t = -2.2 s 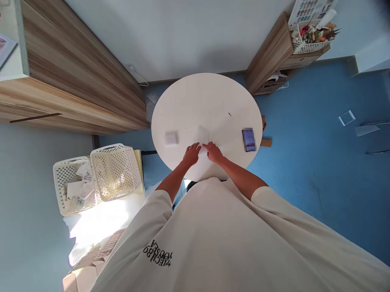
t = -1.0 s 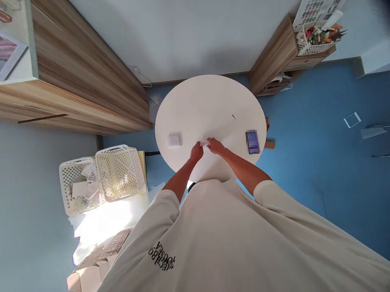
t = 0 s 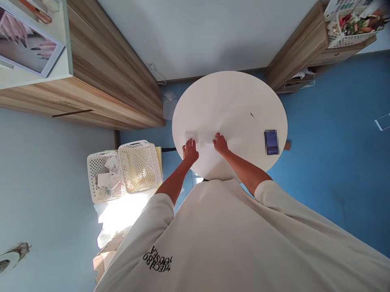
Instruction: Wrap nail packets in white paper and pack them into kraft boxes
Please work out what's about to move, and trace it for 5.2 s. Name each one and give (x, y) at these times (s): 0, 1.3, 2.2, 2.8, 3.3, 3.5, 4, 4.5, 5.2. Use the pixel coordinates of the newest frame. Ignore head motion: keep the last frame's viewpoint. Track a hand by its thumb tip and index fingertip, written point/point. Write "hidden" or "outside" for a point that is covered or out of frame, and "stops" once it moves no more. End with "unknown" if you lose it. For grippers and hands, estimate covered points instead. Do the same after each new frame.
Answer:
kraft cardboard box: hidden (138, 251) (138, 251) (138, 251) (138, 248) (138, 247) (137, 246) (166, 230) (219, 191)
left hand: (195, 152)/(196, 140) (200, 166)/(200, 151) (202, 212)/(199, 199) (168, 235)/(166, 227) (153, 247)/(145, 240) unknown
right hand: (215, 140)/(215, 137) (219, 158)/(218, 150) (223, 200)/(219, 191) (201, 220)/(198, 211) (184, 233)/(182, 224) (179, 238)/(176, 229) (176, 239)/(173, 231) unknown

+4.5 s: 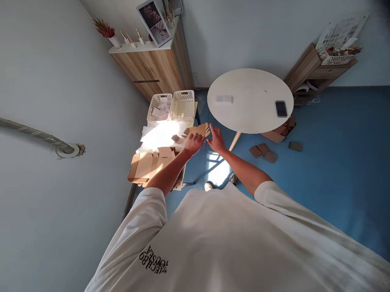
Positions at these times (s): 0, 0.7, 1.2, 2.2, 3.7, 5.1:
kraft cardboard box: (196, 133) (239, 116) (247, 108) stops
left hand: (200, 142)/(203, 141) (229, 126)/(233, 125) (243, 122)/(245, 121) (244, 117)/(246, 113) (246, 113)/(244, 113) (244, 106)/(240, 103)

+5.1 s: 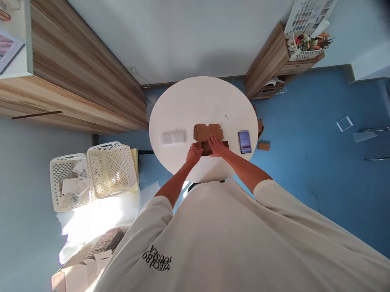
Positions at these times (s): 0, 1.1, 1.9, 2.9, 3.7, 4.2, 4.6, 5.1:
left hand: (202, 150)/(197, 142) (205, 160)/(207, 144) (206, 159)/(207, 142) (205, 159)/(206, 142) (204, 159)/(206, 142) (204, 157)/(206, 143) (178, 141)/(179, 133) (182, 144)/(183, 139)
right hand: (208, 157)/(208, 138) (208, 159)/(207, 140) (223, 151)/(221, 143) (217, 149)/(218, 149) (218, 149)/(218, 149) (214, 154)/(213, 140) stops

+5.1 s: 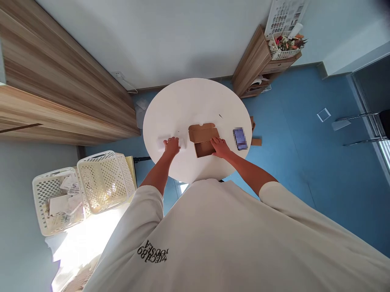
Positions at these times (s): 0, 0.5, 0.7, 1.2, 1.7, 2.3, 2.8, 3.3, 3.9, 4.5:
white paper-wrapped nail packet: (181, 143) (185, 145) (193, 147) (206, 147) (209, 147) stops
white paper-wrapped nail packet: (162, 143) (162, 143) (162, 143) (162, 143) (162, 143) (165, 143) (164, 144) (186, 144) (204, 149) (204, 152)
left hand: (179, 147)/(179, 142) (181, 147)/(181, 144) (191, 147)/(188, 145) (205, 148)/(203, 148) (206, 151)/(208, 149) (165, 143)/(161, 142) (165, 146)/(157, 145) (184, 147)/(180, 144) (201, 155)/(203, 153) (192, 136)/(188, 134)
right hand: (211, 154)/(210, 139) (211, 154)/(210, 140) (210, 154)/(209, 139) (212, 154)/(210, 140) (212, 154)/(210, 140) (213, 154)/(210, 140) (212, 154)/(210, 141) (212, 154)/(209, 140) (209, 154)/(209, 139) (216, 130)/(215, 128)

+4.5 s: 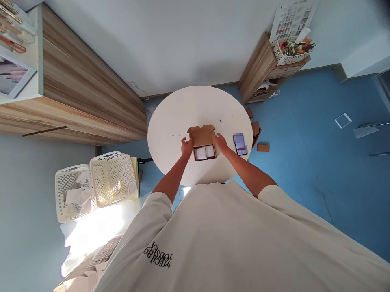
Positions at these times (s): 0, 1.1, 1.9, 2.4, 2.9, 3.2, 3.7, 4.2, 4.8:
kraft cardboard box: (203, 144) (204, 154) (204, 156) (203, 153) (202, 150) stops
left hand: (190, 140)/(187, 138) (193, 153)/(194, 151) (196, 164)/(194, 155) (195, 162)/(192, 151) (192, 153)/(191, 147) (191, 152)/(192, 147) stops
right hand: (213, 135)/(214, 133) (214, 146)/(211, 146) (215, 161)/(211, 154) (208, 161)/(211, 150) (212, 153)/(211, 146) (212, 150)/(210, 144) stops

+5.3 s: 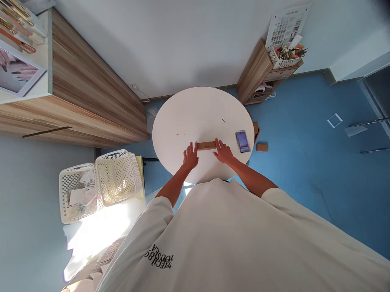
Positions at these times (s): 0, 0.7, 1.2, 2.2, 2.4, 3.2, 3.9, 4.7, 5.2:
kraft cardboard box: (207, 146) (206, 154) (205, 155) (250, 137) (264, 137) (261, 132) (261, 132) hidden hidden
left hand: (197, 157)/(197, 143) (196, 167)/(199, 157) (200, 170)/(197, 157) (251, 150)/(250, 137) (265, 146)/(265, 135) (264, 141)/(264, 134) (250, 141)/(249, 133) (195, 162)/(193, 152) (174, 168)/(172, 159)
right hand: (214, 151)/(215, 140) (214, 160)/(213, 154) (212, 165)/(212, 158) (262, 148)/(262, 143) (275, 146)/(274, 142) (277, 141)/(274, 138) (263, 139)/(259, 136) (207, 155)/(204, 150) (187, 160)/(182, 156)

